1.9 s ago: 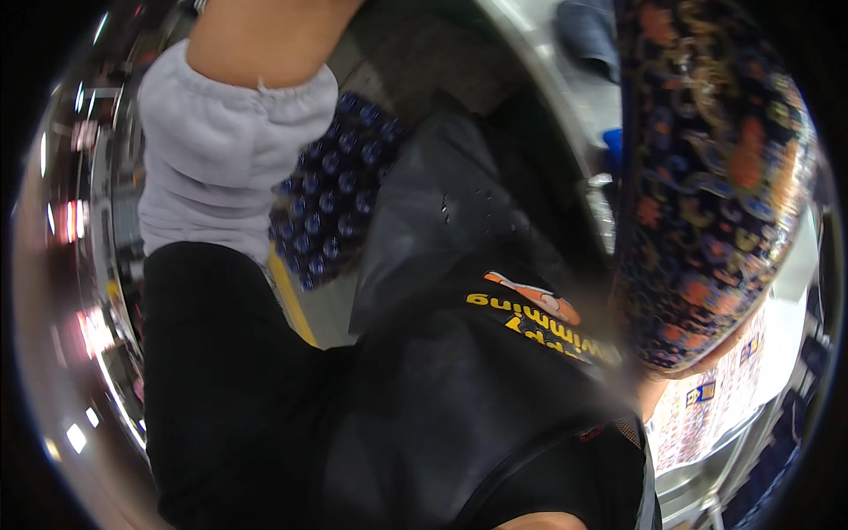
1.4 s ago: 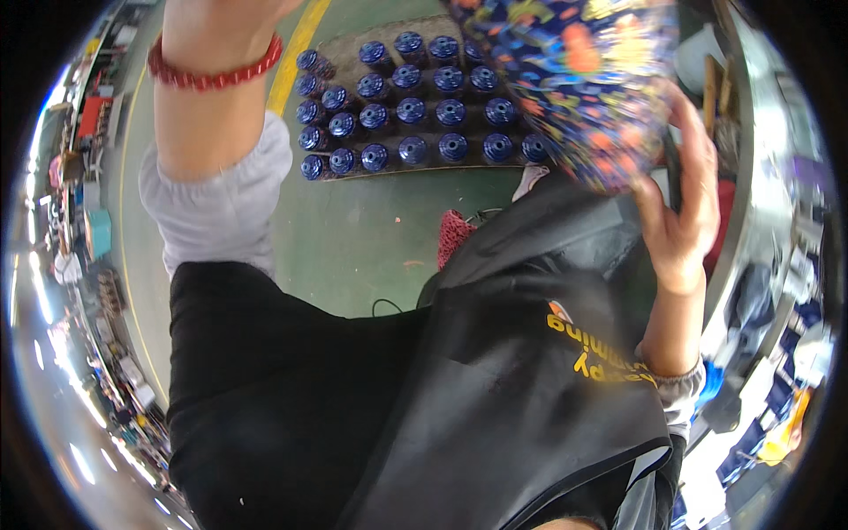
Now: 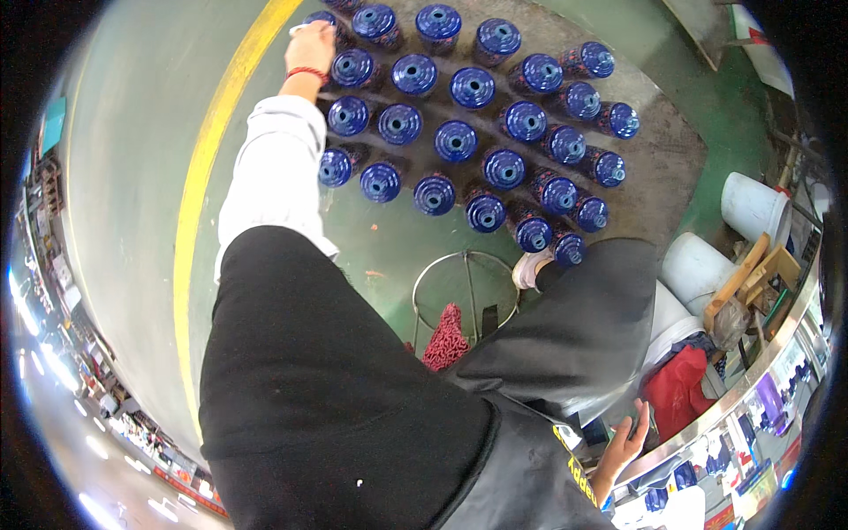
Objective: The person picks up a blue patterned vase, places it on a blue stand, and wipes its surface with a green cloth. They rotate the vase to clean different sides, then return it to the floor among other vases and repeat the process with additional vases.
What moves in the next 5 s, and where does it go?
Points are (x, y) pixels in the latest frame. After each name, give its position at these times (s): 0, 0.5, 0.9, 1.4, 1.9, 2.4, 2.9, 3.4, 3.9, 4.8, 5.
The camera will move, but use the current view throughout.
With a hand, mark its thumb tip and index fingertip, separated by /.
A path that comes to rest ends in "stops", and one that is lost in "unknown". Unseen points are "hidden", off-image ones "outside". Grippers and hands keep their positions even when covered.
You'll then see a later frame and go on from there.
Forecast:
blue patterned vase: (311, 73) (313, 74) (297, 73) (480, 509) (620, 465) (617, 503) (607, 522) (615, 523) outside (578, 510) (581, 506)
flat green scraper: hidden hidden (639, 390) (560, 288) hidden hidden hidden hidden (574, 449) (558, 451) (560, 449)
left hand: (333, 28)/(327, 26) (309, 67)/(294, 59) (281, 67)/(267, 61) (216, 238)/(195, 192) (436, 411)/(435, 352) (470, 470)/(476, 416) (496, 487)/(490, 408) (513, 493)/(525, 443) (586, 489)/(583, 449) (620, 411)/(555, 366) (615, 402)/(556, 359)
right hand: (627, 420)/(646, 403) (631, 412)/(650, 393) (641, 396)/(653, 377) (560, 297)/(564, 247) (588, 393)/(630, 362) (589, 418)/(638, 399) (575, 435)/(623, 409) (579, 433)/(623, 403) (598, 455)/(594, 406) (587, 450)/(560, 411) (588, 450)/(564, 408)

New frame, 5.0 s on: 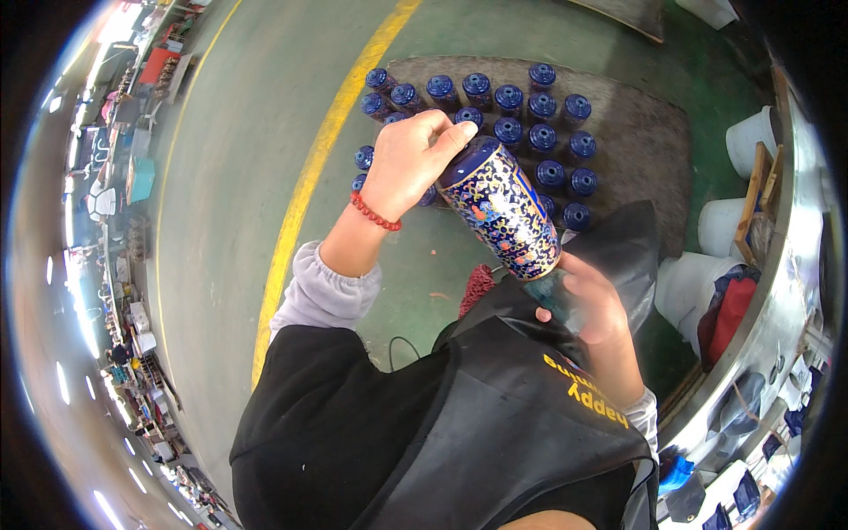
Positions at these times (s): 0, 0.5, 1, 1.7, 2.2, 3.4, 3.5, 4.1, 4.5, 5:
blue patterned vase: (500, 208) (496, 190) (498, 180) (493, 185) (393, 108) (374, 131) stops
blue patterned vase: (366, 158) (366, 158) (366, 158) (366, 158) (366, 158) (366, 158) (366, 158) (368, 152) (342, 136) (440, 158)
flat green scraper: (550, 294) (555, 275) (561, 269) (559, 276) (522, 198) (614, 265) (613, 263) (610, 265) (587, 250) hidden
left hand: (471, 130)/(453, 143) (443, 139)/(435, 144) (431, 135)/(432, 135) (428, 130)/(431, 132) (350, 79)/(350, 71) (370, 127)/(360, 129) (367, 130)/(358, 130) (367, 157)/(358, 157) (344, 151)/(335, 147) (385, 170)/(382, 153)
right hand: (571, 278)/(537, 251) (563, 270)/(552, 225) (558, 270)/(557, 222) (558, 275)/(551, 230) (515, 197)/(512, 151) (617, 255)/(629, 234) (616, 255)/(625, 233) (615, 254)/(623, 234) (590, 243)/(584, 217) (531, 233)/(526, 190)

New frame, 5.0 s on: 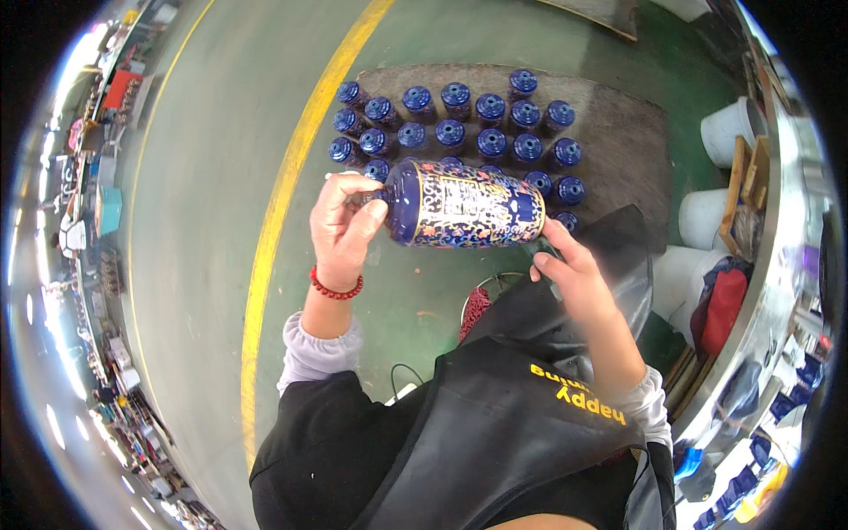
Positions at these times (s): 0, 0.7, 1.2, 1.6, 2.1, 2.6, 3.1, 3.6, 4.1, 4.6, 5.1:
blue patterned vase: (464, 204) (539, 254) (550, 267) (549, 274) (679, 303) (687, 482) (682, 477) stops
flat green scraper: hidden hidden hidden hidden (650, 405) (643, 517) (643, 511) (646, 512) (671, 499) stops
left hand: (379, 206)/(375, 186) (454, 235)/(459, 201) (493, 237)/(485, 215) (506, 246)/(500, 210) (737, 263)/(722, 226) (733, 487)/(718, 488) (726, 475)/(710, 474) (725, 480)/(714, 470) (699, 497)/(707, 471) (701, 496)/(708, 466) (706, 494)/(707, 469)
right hand: (537, 260)/(529, 214) (587, 335)/(601, 290) (594, 345)/(607, 298) (603, 346)/(595, 297) (665, 404)/(666, 346) (652, 524)/(662, 492) (650, 518)/(660, 488) (652, 517)/(663, 493) (686, 496)/(686, 476) (689, 503)/(693, 485) (688, 503)/(686, 483)

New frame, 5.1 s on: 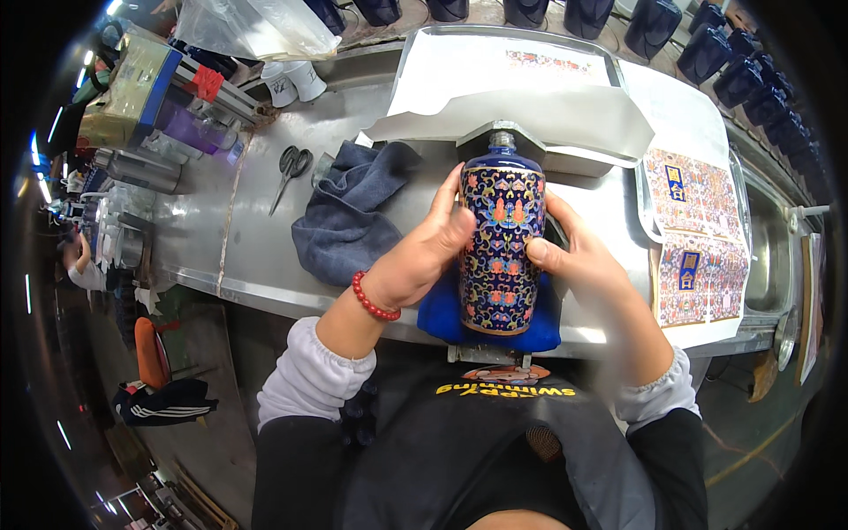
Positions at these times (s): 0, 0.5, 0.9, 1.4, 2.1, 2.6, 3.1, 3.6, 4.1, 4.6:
flat green scraper: (554, 235) (556, 232) (556, 241) (555, 238) (581, 240) (565, 257) (570, 249) stops
left hand: (479, 216)/(476, 167) (490, 217)/(480, 168) (497, 257)/(470, 181) (502, 237)/(475, 174) (495, 227)/(466, 167) (472, 224)/(470, 169) (461, 231)/(510, 226) (467, 233)/(509, 227) (479, 231)/(511, 222) (478, 222)/(497, 208)
right hand: (522, 241)/(525, 188) (529, 239)/(527, 183) (527, 263)/(537, 185) (524, 255)/(539, 185) (594, 239)/(586, 180) (572, 246)/(554, 203) (579, 246)/(562, 207) (580, 241)/(564, 198) stops

